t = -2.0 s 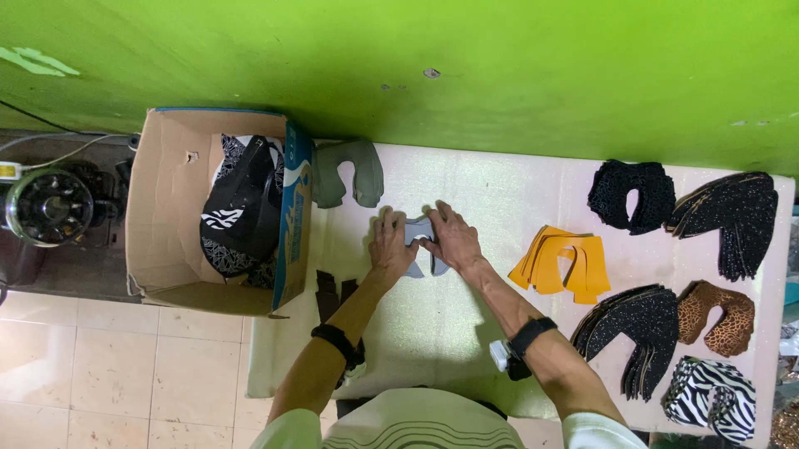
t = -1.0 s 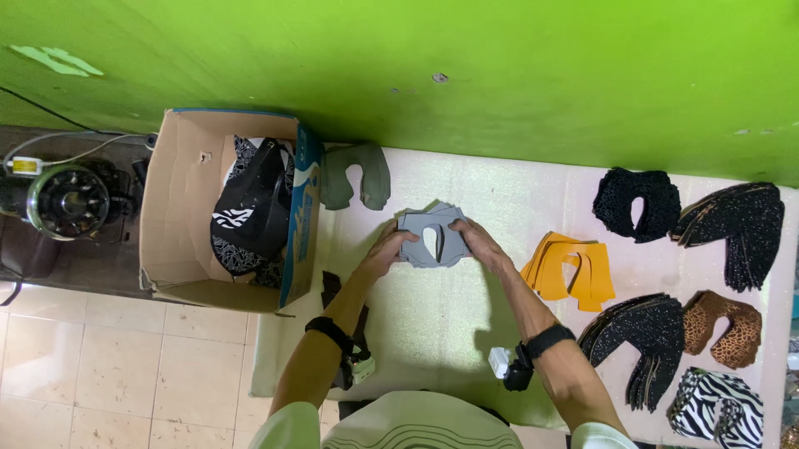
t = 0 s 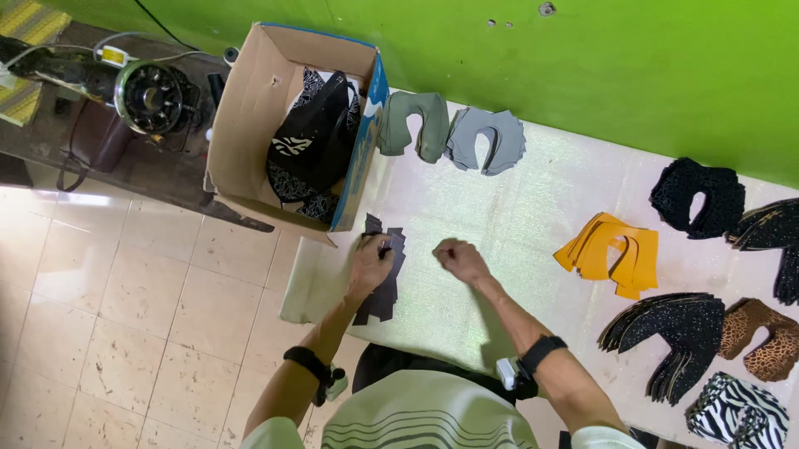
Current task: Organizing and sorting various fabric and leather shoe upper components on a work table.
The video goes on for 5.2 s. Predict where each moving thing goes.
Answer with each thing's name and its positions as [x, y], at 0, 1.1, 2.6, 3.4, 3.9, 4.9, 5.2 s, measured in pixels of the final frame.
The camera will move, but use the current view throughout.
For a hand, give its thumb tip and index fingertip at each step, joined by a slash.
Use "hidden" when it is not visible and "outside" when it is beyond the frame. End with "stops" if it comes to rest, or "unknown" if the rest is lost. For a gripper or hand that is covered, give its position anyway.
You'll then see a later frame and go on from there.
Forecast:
stack of dark brown X-shaped leather pieces: [381, 268] [490, 306] outside [578, 367] [500, 319] [492, 315] [485, 314]
left hand: [391, 252]/[388, 236] [492, 268]/[507, 261] outside [567, 348]/[566, 331] [495, 308]/[495, 300] [486, 309]/[485, 297] [476, 306]/[486, 298]
right hand: [439, 254]/[437, 255] [483, 292]/[488, 266] outside [604, 347]/[597, 342] [545, 301]/[564, 286] [511, 311]/[509, 301] [539, 298]/[537, 285]

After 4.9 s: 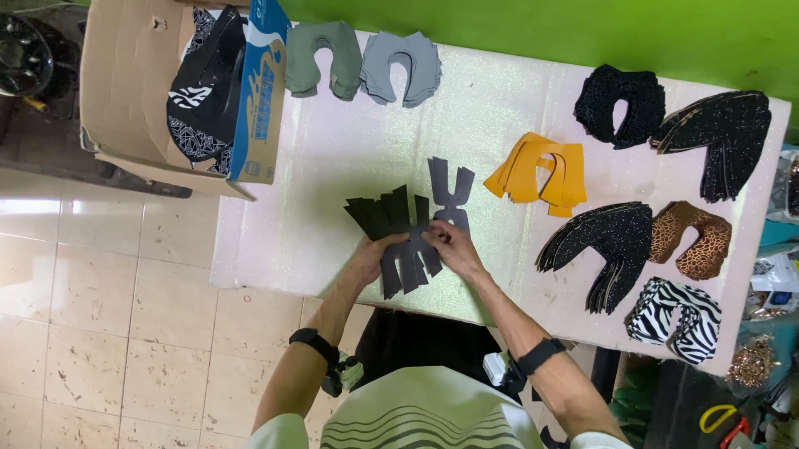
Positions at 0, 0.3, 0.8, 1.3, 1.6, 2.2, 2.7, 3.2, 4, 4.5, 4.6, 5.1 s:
stack of dark brown X-shaped leather pieces: [397, 237] [385, 233] [392, 228] [400, 244] [409, 227] [399, 233] [389, 229] [399, 226] [438, 216] [448, 207] [447, 206] [427, 191]
left hand: [401, 238]/[402, 228] [387, 233]/[398, 226] [386, 222]/[401, 222] [392, 208]/[420, 218] [404, 221]/[421, 226] [399, 224]/[408, 223] [392, 220]/[400, 215] [394, 217]/[408, 210] [408, 223]/[411, 208] [435, 205]/[432, 204] [436, 205]/[435, 207] [465, 201]/[427, 168]
right hand: [423, 236]/[426, 229] [447, 218]/[449, 208] [424, 236]/[422, 226] [418, 244]/[415, 241] [421, 233]/[439, 220] [459, 213]/[476, 198] [458, 210]/[467, 202] [445, 217]/[443, 211] [452, 225]/[463, 212] [454, 222]/[474, 209] [450, 218]/[469, 211] [443, 226]/[457, 198]

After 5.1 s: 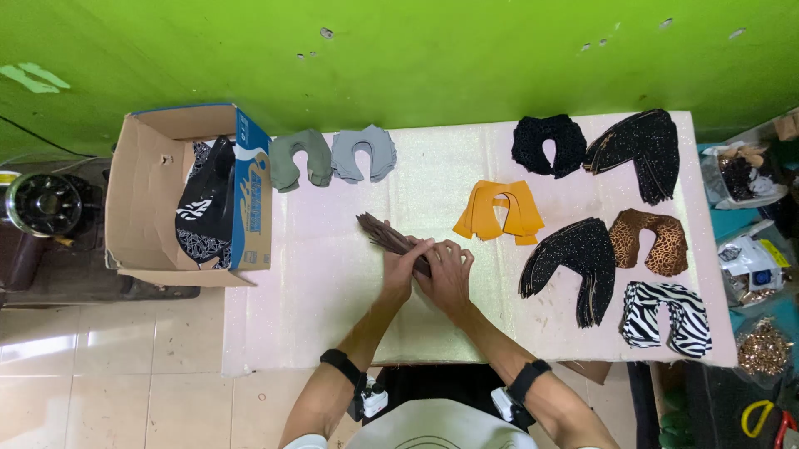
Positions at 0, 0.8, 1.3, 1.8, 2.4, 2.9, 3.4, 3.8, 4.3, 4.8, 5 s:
stack of dark brown X-shaped leather pieces: [397, 243] [402, 220] [425, 234] [463, 252] [557, 307] [573, 338] [573, 333] [583, 312] [571, 295] [392, 282] [322, 298]
stack of black glitter pointed shoe uppers: [574, 254] [574, 254] [574, 254] [574, 254] [574, 254] [574, 250] [589, 254] [561, 242] [420, 256] [283, 303] [245, 330]
left hand: [430, 244]/[396, 227] [437, 235]/[398, 208] [428, 254]/[430, 249] [462, 267]/[465, 249] [502, 278]/[509, 269] [556, 251]/[539, 230] [575, 270]/[556, 245] [553, 266]/[537, 238] [412, 276]/[406, 265] [277, 322]/[277, 298] [236, 346]/[237, 320]
right hand: [416, 270]/[421, 243] [421, 248]/[423, 237] [442, 261]/[444, 251] [480, 269]/[484, 262] [566, 309]/[562, 298] [592, 348]/[590, 333] [591, 345]/[594, 327] [598, 316]/[602, 301] [577, 297]/[585, 287] [392, 283]/[398, 269] [318, 302]/[326, 284]

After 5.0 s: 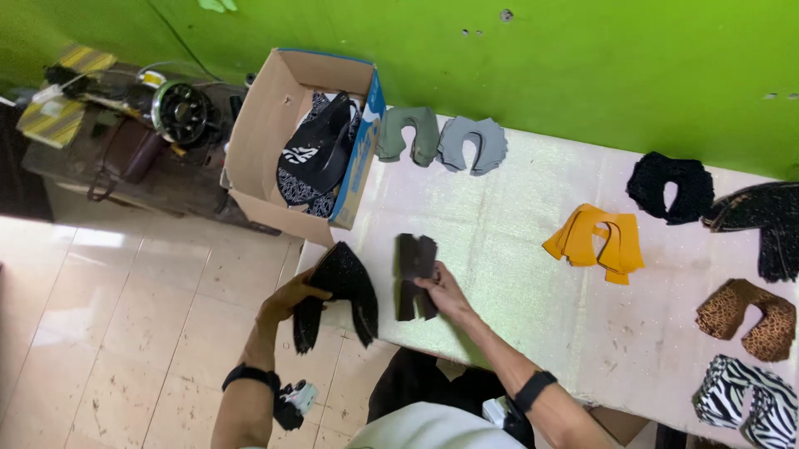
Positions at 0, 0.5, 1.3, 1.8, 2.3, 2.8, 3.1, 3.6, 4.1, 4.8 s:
stack of dark brown X-shaped leather pieces: [416, 276] [394, 275] stops
stack of yellow U-shaped shoe uppers: [597, 238] [597, 238] [569, 242] [556, 260] [537, 249] [502, 274] [508, 253] [517, 270] [518, 275] [528, 288]
left hand: [330, 292]/[332, 268] [322, 281]/[307, 245] [573, 268]/[569, 259] [594, 221]/[594, 246] [581, 239]/[586, 250] [539, 266]/[536, 266] [546, 251]/[551, 255] [558, 264]/[545, 260] [545, 261]/[541, 264] [547, 260]/[533, 273]
right hand: [418, 278]/[425, 264] [464, 268]/[475, 257] [600, 250]/[627, 252] [600, 274]/[606, 260] [576, 283]/[588, 254] [557, 283]/[552, 263] [556, 286]/[552, 276] [560, 278]/[559, 267] [559, 282]/[553, 272] [564, 279]/[563, 269]

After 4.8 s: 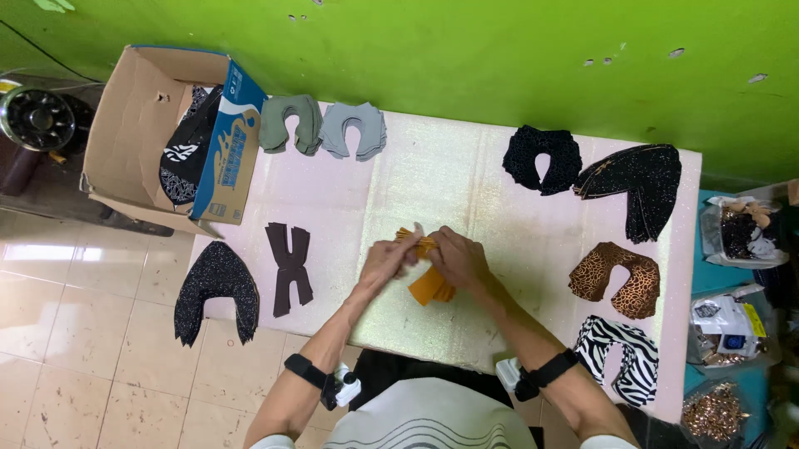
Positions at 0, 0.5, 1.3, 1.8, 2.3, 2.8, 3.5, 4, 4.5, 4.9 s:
stack of yellow U-shaped shoe uppers: [424, 264] [425, 273] [420, 273] [420, 274] [414, 268] [415, 271] [414, 273] stops
left hand: [412, 236]/[411, 249] [390, 246]/[414, 261] [403, 262]/[410, 258] [404, 260]/[409, 257] [398, 260]/[402, 259] [396, 258]/[401, 260] [398, 262]/[403, 260] [386, 259]/[400, 262] [394, 264]/[399, 259] [393, 259]/[398, 259]
right hand: [431, 252]/[433, 242] [441, 256]/[435, 245] [430, 259]/[432, 249] [433, 263]/[434, 251] [482, 242]/[490, 230] [425, 263]/[432, 257] [439, 266]/[442, 265] [497, 237]/[512, 219] [458, 252]/[458, 238] [422, 267]/[428, 257]

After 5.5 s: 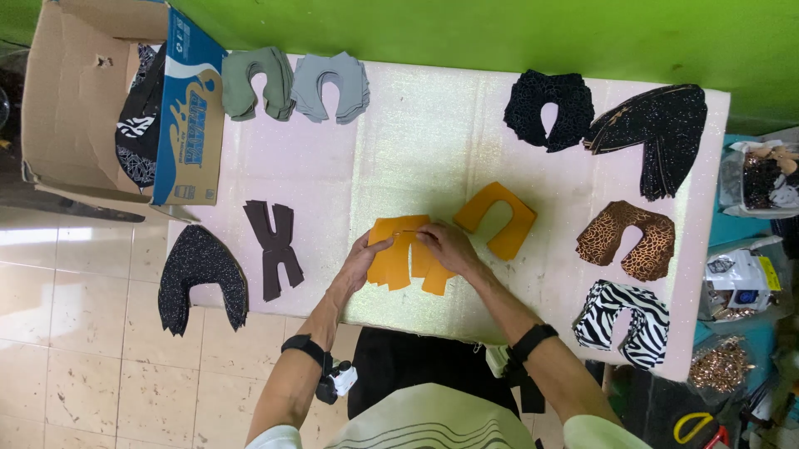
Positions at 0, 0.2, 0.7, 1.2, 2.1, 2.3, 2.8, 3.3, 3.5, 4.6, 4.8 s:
right hand: [420, 235]/[421, 232] [422, 239]/[419, 231] [419, 244]/[423, 238] [509, 198]/[514, 192] [503, 212]/[477, 192] [492, 215]/[469, 193] [411, 251]/[414, 242] [411, 230]/[413, 220] [415, 234]/[417, 227] [501, 211]/[491, 180] [501, 210]/[475, 191]

